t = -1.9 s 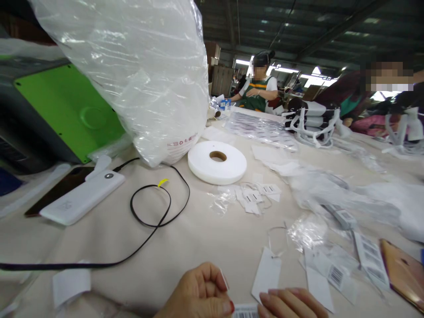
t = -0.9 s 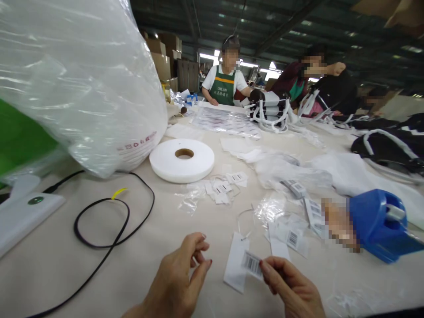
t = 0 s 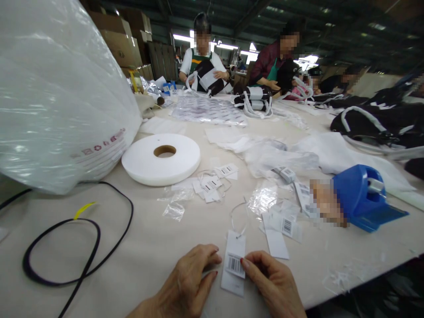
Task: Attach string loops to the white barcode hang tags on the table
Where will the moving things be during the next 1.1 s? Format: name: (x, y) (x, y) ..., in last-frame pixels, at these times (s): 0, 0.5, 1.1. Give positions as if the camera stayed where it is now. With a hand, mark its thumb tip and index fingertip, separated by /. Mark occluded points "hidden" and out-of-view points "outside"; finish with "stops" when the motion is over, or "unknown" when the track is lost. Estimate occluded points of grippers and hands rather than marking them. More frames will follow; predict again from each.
left hand: (209, 272)/(219, 251) (210, 273)/(222, 252) (219, 281)/(234, 266)

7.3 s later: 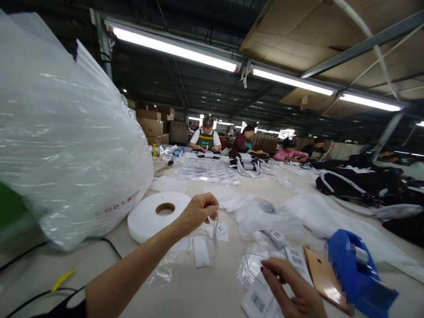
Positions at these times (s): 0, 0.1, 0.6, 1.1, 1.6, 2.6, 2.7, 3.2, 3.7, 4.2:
white hang tag with string loop: (215, 240) (221, 245) (210, 300) outside outside outside outside outside stops
left hand: (217, 208)/(218, 210) (220, 214)/(220, 214) (232, 245)/(232, 246) (229, 256)/(232, 248) outside outside outside (197, 311)/outside (226, 256)/(222, 254) (240, 249)/(236, 249)
right hand: (264, 271)/(261, 266) (245, 259)/(242, 254) (229, 269)/(214, 260) (239, 264)/(237, 275) (245, 233)/(247, 240) (226, 290)/(216, 286) outside outside outside outside/(210, 315)

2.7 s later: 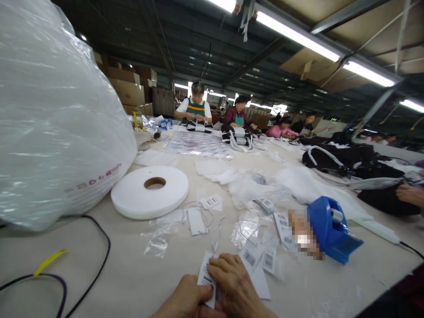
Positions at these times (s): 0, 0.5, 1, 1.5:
left hand: (222, 291)/(221, 294) (196, 273)/(200, 277) (222, 224)/(218, 223) (235, 218)/(232, 217)

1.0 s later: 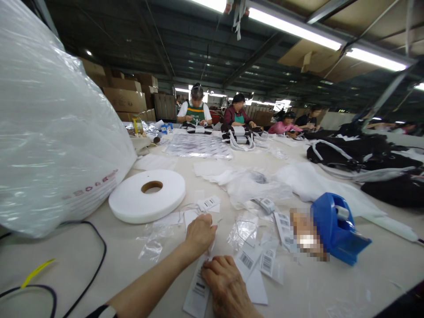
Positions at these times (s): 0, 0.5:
left hand: (216, 226)/(213, 225) (230, 219)/(227, 219)

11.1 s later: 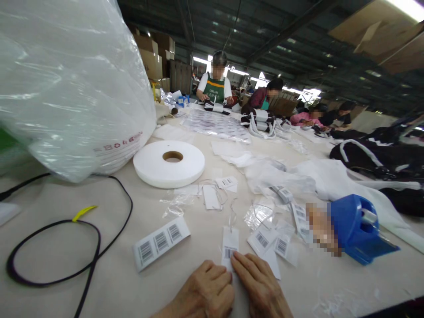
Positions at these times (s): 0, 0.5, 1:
left hand: (233, 293)/(227, 301) (230, 282)/(224, 291) (229, 293)/(229, 297)
right hand: (250, 281)/(229, 262) (230, 199)/(232, 201) (254, 201)/(255, 208)

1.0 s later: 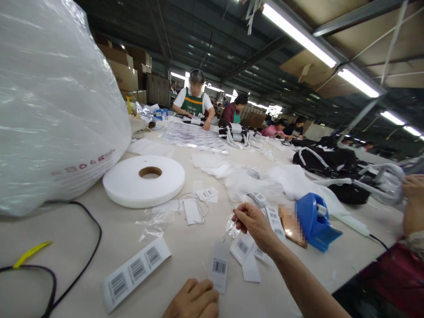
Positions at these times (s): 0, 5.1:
left hand: (213, 307)/(214, 314) (207, 294)/(206, 309)
right hand: (233, 209)/(234, 216) outside/(220, 293)

